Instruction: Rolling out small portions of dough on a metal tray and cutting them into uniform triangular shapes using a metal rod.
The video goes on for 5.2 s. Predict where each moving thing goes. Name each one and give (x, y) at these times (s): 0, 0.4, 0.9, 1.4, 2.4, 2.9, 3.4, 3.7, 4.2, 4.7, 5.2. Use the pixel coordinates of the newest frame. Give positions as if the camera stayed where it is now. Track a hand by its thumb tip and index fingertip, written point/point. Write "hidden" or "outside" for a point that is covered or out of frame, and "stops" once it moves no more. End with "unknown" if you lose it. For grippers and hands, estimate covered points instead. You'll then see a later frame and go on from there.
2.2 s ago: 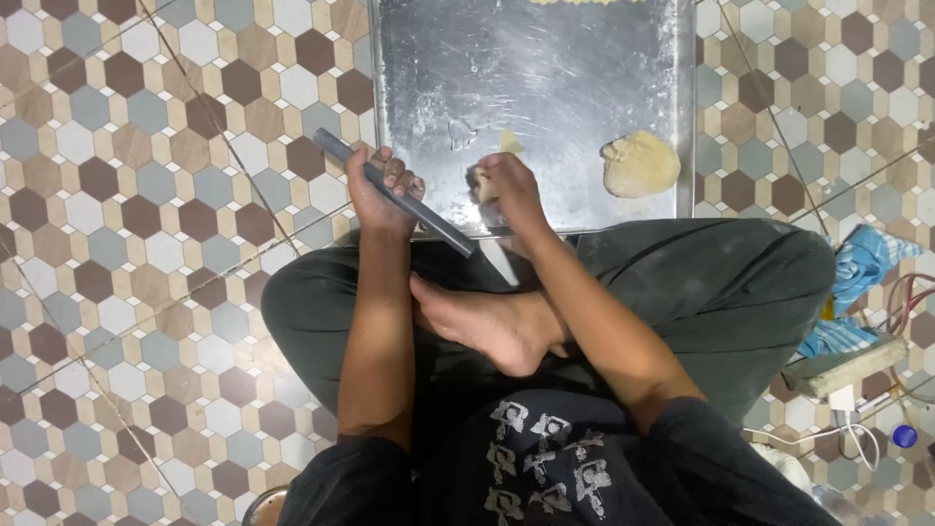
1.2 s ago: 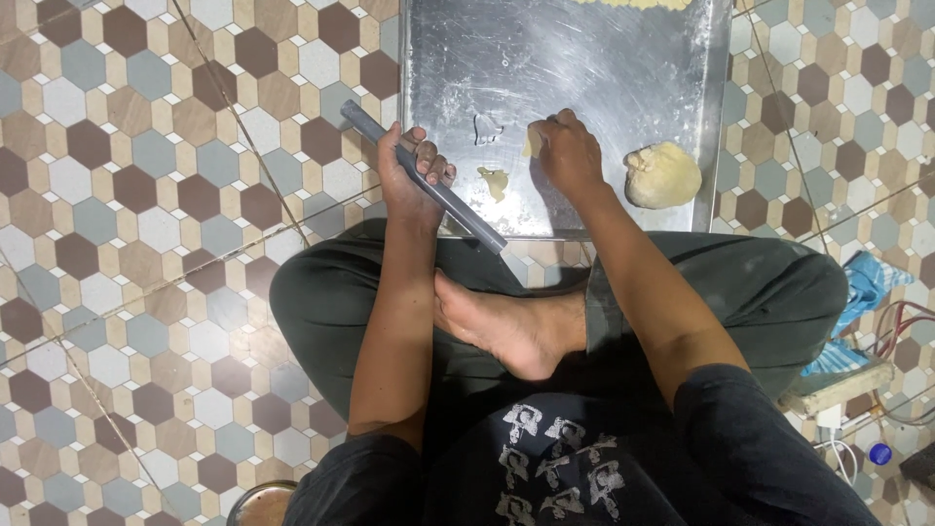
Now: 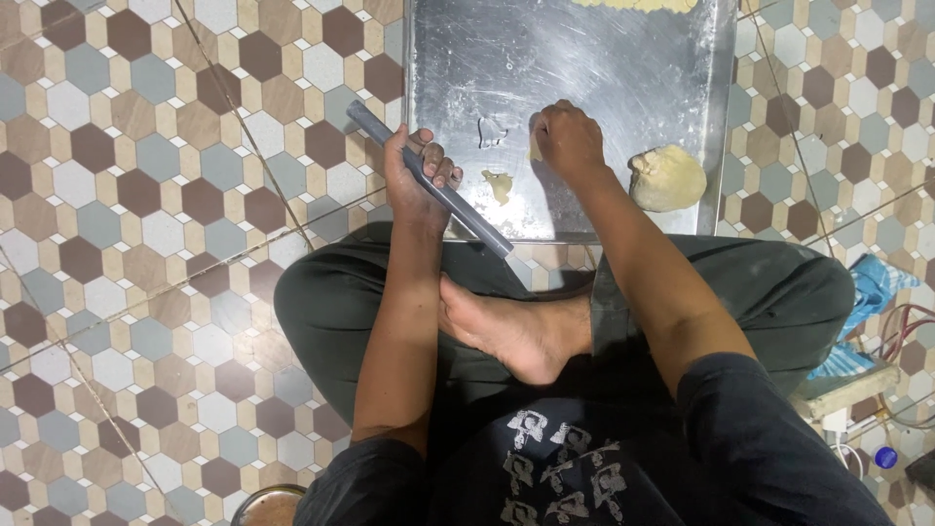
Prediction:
grey metal rod: (430, 178) (429, 177) (431, 182) (430, 181) (427, 177) (494, 139) (556, 150) (572, 164) (548, 161) stops
triangular dough cutout: (536, 148) (538, 146) (539, 147) (538, 148) (556, 140) (693, 150) (690, 152) (679, 155) (619, 181) (591, 167) (515, 18)
left hand: (397, 129)/(420, 137) (395, 126)/(420, 135) (396, 131)/(420, 139) (396, 130)/(420, 138) (392, 127)/(415, 135) (508, 118)/(496, 87) (561, 145)/(550, 130) (574, 163)/(558, 149) (630, 201)/(619, 180) (596, 165)/(587, 164) (516, 18)/(509, 19)
right hand: (545, 129)/(541, 132) (547, 135)/(543, 134) (544, 141)/(539, 131) (544, 138)/(542, 135) (570, 138)/(572, 134) (716, 152)/(718, 151) (706, 156)/(709, 152) (685, 159)/(684, 156) (637, 176)/(632, 177) (631, 169)/(627, 157) (615, 157)/(605, 151)

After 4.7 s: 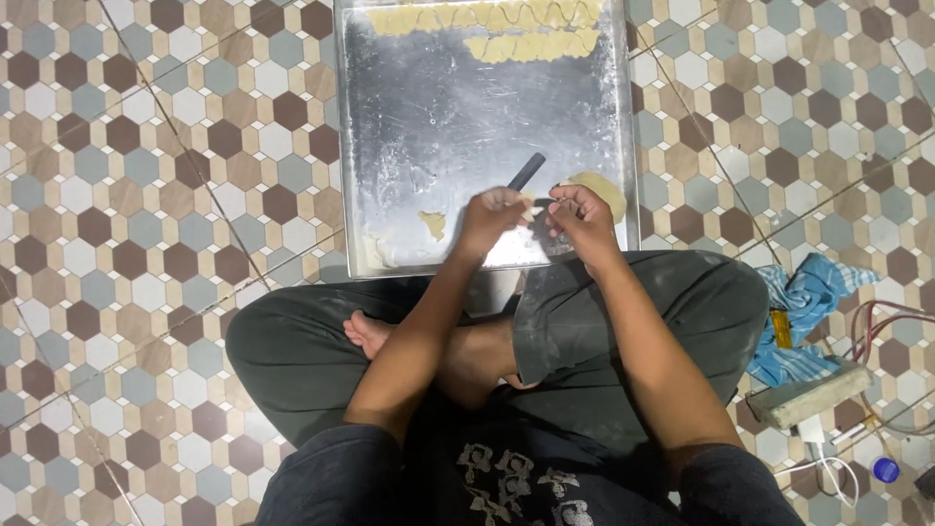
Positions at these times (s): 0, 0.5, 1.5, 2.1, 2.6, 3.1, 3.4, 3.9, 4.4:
triangular dough cutout: (524, 206) (455, 84) (446, 68) (450, 68) (450, 66) (451, 56) stops
left hand: (528, 205)/(524, 204) (456, 83)/(453, 84) (447, 86)/(436, 66) (448, 82)/(438, 66) (449, 81)/(439, 64) (453, 85)/(441, 58) (458, 96)/(445, 72) (451, 78)/(435, 61) (449, 74)/(436, 58)
right hand: (553, 207)/(551, 196) (538, 197)/(531, 192) (525, 196)/(522, 187) stops

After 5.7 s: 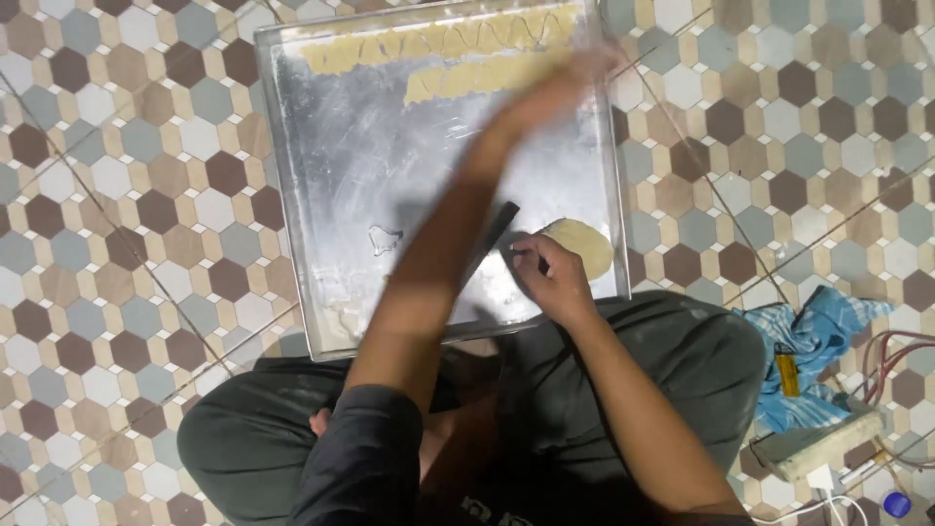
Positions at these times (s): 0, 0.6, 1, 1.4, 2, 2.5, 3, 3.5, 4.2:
black smartphone: hidden (754, 516) (740, 472) (731, 443) (722, 415) (729, 448) (722, 446) (720, 454) (716, 428)
left hand: (580, 60)/(579, 62) (235, 328)/(235, 318) (265, 307)/(262, 317) (276, 303)/(277, 307) (268, 315)/(270, 312) (278, 304)/(277, 302) (279, 306)/(282, 304) (296, 292)/(296, 296) (307, 294)/(307, 289)
right hand: (519, 257)/(516, 250) (540, 294)/(553, 309) (791, 400)/(776, 396) (727, 449)/(741, 462) (696, 417)/(704, 424) (734, 449)/(718, 432) (757, 442)/(727, 426) (764, 437)/(722, 413) (698, 443)/(709, 412)

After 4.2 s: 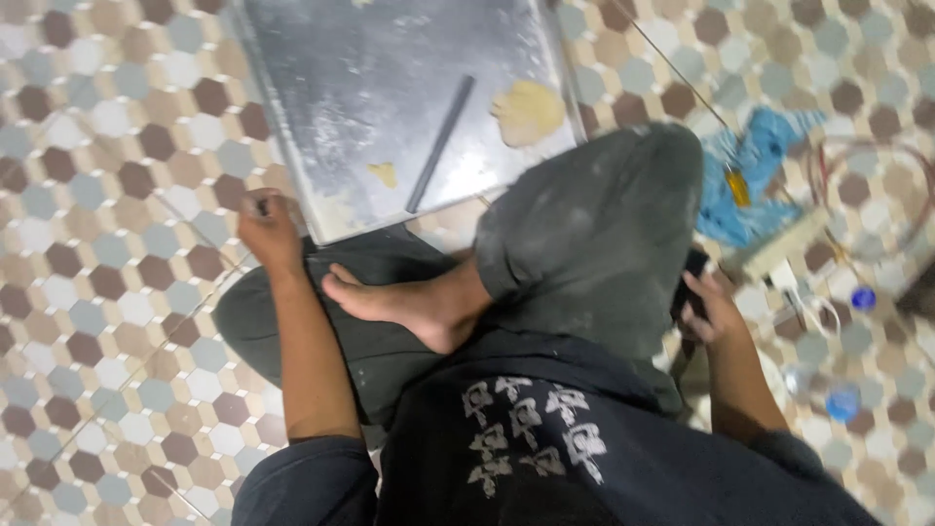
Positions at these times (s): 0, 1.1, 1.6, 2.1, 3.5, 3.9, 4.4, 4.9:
black smartphone: (690, 285) (679, 289) (691, 283) (689, 281) (687, 306) hidden hidden hidden
left hand: (273, 197)/(272, 196) (264, 214)/(264, 214) (274, 209)/(280, 207) (282, 203)/(285, 201) (286, 207)/(285, 207) (295, 203)/(290, 199) (311, 186)/(308, 180) (304, 185)/(301, 178)
right hand: (676, 301)/(681, 273) (692, 282)/(679, 268) (708, 266)/(694, 263) (716, 266)/(685, 255) (705, 268)/(675, 291) (710, 286)/(717, 291) (566, 116)/(569, 106) (501, 120)/(503, 100)

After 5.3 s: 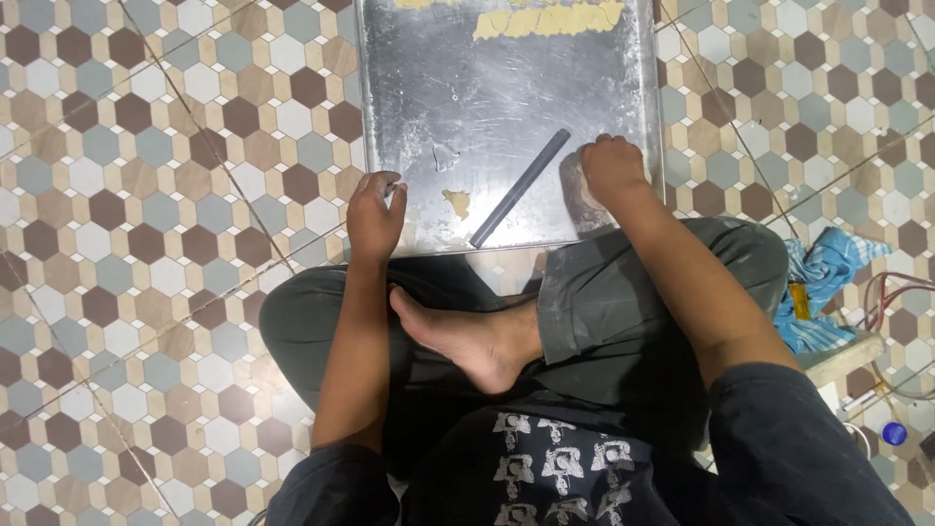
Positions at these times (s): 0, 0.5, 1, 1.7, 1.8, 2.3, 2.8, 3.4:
left hand: (400, 189)/(398, 181) (398, 192)/(396, 185) (382, 199)/(378, 194) (474, 219)/(479, 207) (508, 223)/(529, 226) (472, 199)/(498, 212) (479, 203)/(484, 189) (214, 166)/(210, 127)
right hand: (598, 167)/(598, 160) (620, 178)/(616, 163) (601, 207)/(605, 205) (511, 263)/(513, 286) (489, 273)/(505, 302) (475, 228)/(471, 238) (550, 185)/(517, 193) (535, 170)/(513, 171)

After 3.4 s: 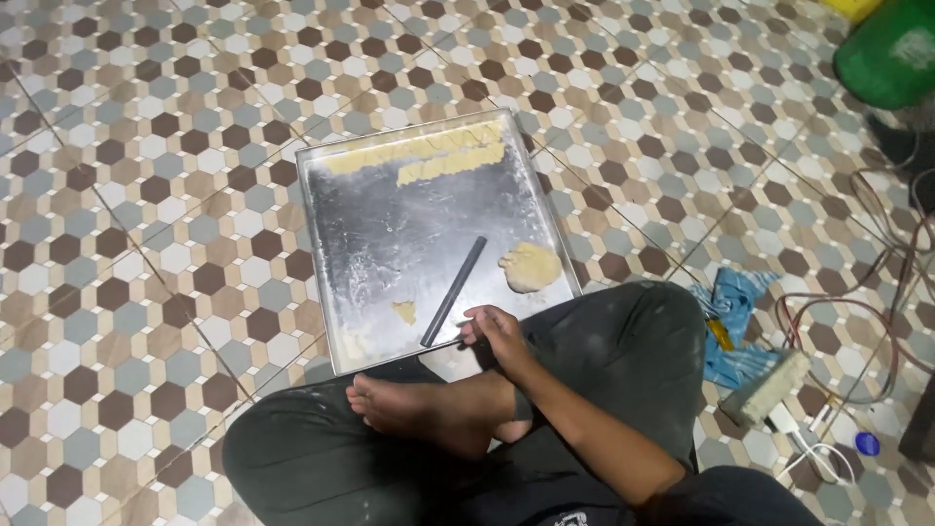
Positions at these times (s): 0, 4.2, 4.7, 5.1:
blue checked cloth: (735, 324) (735, 324) (735, 324) (770, 324)
yellow lighter: (720, 335) hidden (757, 351) hidden
right hand: (482, 312)/(466, 316) (726, 357)/(730, 363) (759, 364)/(770, 364) (749, 371)/(757, 354)

